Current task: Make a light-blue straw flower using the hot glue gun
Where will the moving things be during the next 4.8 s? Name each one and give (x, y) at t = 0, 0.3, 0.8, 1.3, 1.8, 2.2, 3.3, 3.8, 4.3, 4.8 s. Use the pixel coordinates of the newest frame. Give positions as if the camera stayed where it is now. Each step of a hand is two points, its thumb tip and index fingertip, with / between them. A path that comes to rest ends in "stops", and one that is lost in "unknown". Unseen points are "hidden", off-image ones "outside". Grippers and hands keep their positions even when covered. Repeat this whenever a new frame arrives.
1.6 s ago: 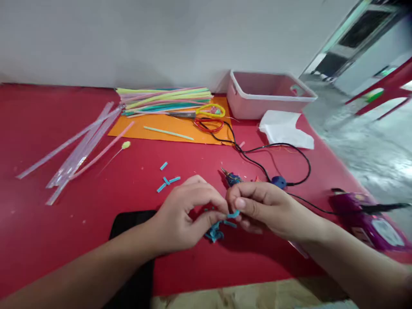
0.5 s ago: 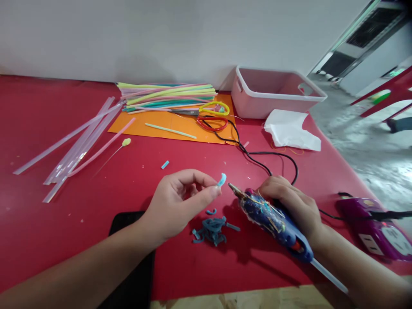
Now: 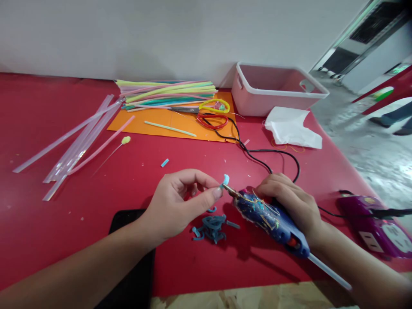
blue hot glue gun: (270, 221) (273, 221) (277, 220) (282, 219) (283, 218) (285, 218) (274, 219) (277, 213) (277, 225) (274, 222)
left hand: (222, 190)/(218, 195) (221, 191)/(219, 194) (220, 193)/(218, 195) (218, 185)/(215, 187) (217, 186)/(216, 189) (215, 185)/(215, 189) (219, 189)/(217, 190) (218, 192)/(218, 193) (218, 192)/(217, 193) (220, 193)/(215, 198)
right hand: (258, 214)/(256, 200) (259, 217)/(257, 203) (261, 214)/(260, 203) (267, 207)/(261, 202) (269, 211)/(262, 201) (273, 213)/(265, 202) (265, 202)/(259, 199) (267, 198)/(262, 196) (268, 205)/(260, 203) (266, 204)/(259, 202)

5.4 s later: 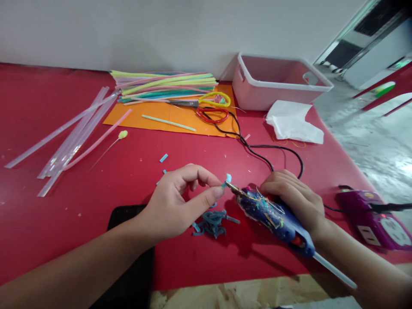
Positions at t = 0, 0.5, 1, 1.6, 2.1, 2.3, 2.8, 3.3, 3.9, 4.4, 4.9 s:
blue hot glue gun: (275, 218) (278, 216) (281, 218) (284, 219) (284, 219) (288, 218) (285, 219) (280, 222) (281, 216) (280, 215) (279, 220)

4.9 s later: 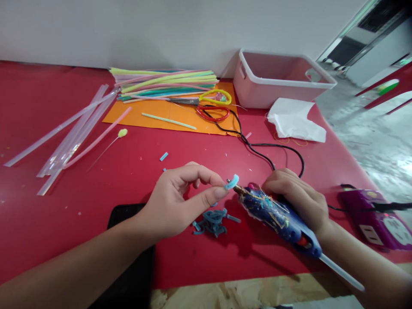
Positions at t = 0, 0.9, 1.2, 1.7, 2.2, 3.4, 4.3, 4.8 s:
blue hot glue gun: (281, 219) (281, 221) (284, 220) (287, 221) (259, 180) (253, 180) stops
curled light-blue straw piece: (233, 182) (233, 183) (233, 183) (234, 185) (237, 192) (252, 230) (250, 240) (249, 235)
left hand: (226, 191)/(220, 193) (229, 193)/(224, 195) (227, 192)/(223, 195) (227, 193)/(222, 196) (223, 197)/(227, 199) (227, 214)/(246, 231) (228, 217)/(250, 241) (224, 215)/(243, 234)
right hand: (269, 203)/(262, 197) (269, 202)/(264, 200) (271, 206)/(264, 202) (276, 200)/(267, 201) (268, 190)/(260, 172) (249, 237)/(251, 238) (253, 236)/(253, 244) (255, 230)/(252, 230)

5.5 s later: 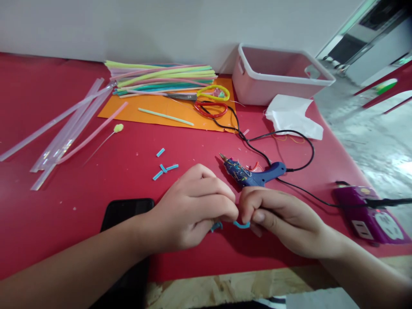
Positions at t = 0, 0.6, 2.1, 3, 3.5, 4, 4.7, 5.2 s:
blue hot glue gun: (248, 176) (248, 176) (268, 199) (270, 201) (269, 202) (271, 205) (268, 204) (268, 202)
curled light-blue straw piece: (242, 225) (238, 212) (218, 172) (219, 176) (219, 175) (218, 177) (217, 171) (219, 172)
left hand: (219, 206)/(235, 225) (220, 198)/(230, 211) (213, 176)/(209, 178) (216, 177)/(210, 182) (214, 178)/(210, 182) (215, 177)/(208, 182) (214, 177)/(206, 183) (215, 177)/(210, 182)
right hand: (252, 217)/(244, 227) (255, 195)/(249, 201) (259, 194)/(253, 185) (260, 194)/(255, 186) (261, 192)/(254, 186) stops

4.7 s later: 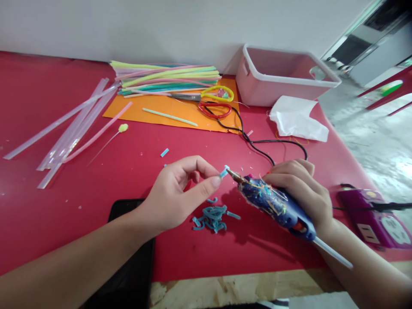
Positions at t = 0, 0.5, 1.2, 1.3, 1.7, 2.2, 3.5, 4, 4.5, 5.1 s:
blue hot glue gun: (276, 206) (275, 204) (279, 202) (280, 208) (280, 215) (278, 215) (282, 212) (291, 208) (283, 213) (286, 212)
curled light-blue straw piece: (224, 173) (226, 173) (232, 182) (233, 183) (234, 182) (234, 182) (234, 183) (230, 178) (229, 182) (232, 184)
left hand: (221, 178)/(213, 184) (223, 179)/(217, 183) (222, 186)/(221, 189) (222, 187)/(222, 188) (225, 189)/(222, 193) (226, 191)/(222, 193) (226, 193)/(224, 195) (226, 186)/(221, 191) (227, 188)/(219, 191) (231, 192)/(218, 195)
right hand: (271, 194)/(261, 187) (269, 193)/(261, 187) (269, 190)/(263, 184) (271, 193)/(263, 188) (270, 197)/(261, 192) (269, 197)/(260, 190) (273, 197)/(265, 191) (273, 192)/(271, 188) (271, 196)/(263, 190) (272, 196)/(266, 191)

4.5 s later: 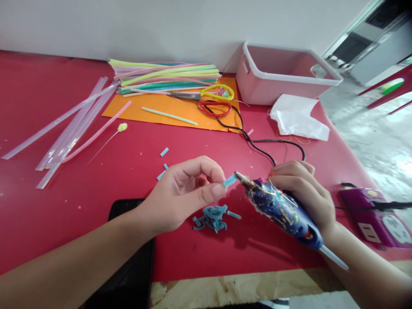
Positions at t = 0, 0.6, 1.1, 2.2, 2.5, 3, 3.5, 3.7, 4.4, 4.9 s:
blue hot glue gun: (284, 212) (287, 212) (285, 215) (284, 208) (280, 210) (274, 208) (277, 204) (277, 205) (268, 177) (270, 183)
curled light-blue straw piece: (230, 181) (233, 183) (232, 184) (230, 178) (227, 174) (227, 172) (227, 174) (228, 175) (224, 164) (221, 182)
left hand: (228, 187)/(219, 191) (231, 191)/(219, 195) (232, 192)/(221, 195) (226, 187)/(223, 191) (223, 181)/(217, 190) (220, 181)/(215, 187) (221, 181)/(217, 187) (221, 182)/(218, 187) (217, 172)/(214, 179) (219, 188)/(213, 191)
right hand: (271, 195)/(264, 189) (273, 195)/(267, 190) (273, 198)/(265, 192) (273, 192)/(267, 188) (271, 193)/(263, 190) (268, 192)/(259, 187) (269, 190)/(261, 186) (270, 191)/(262, 186) (277, 182)/(268, 169) (272, 189)/(262, 179)

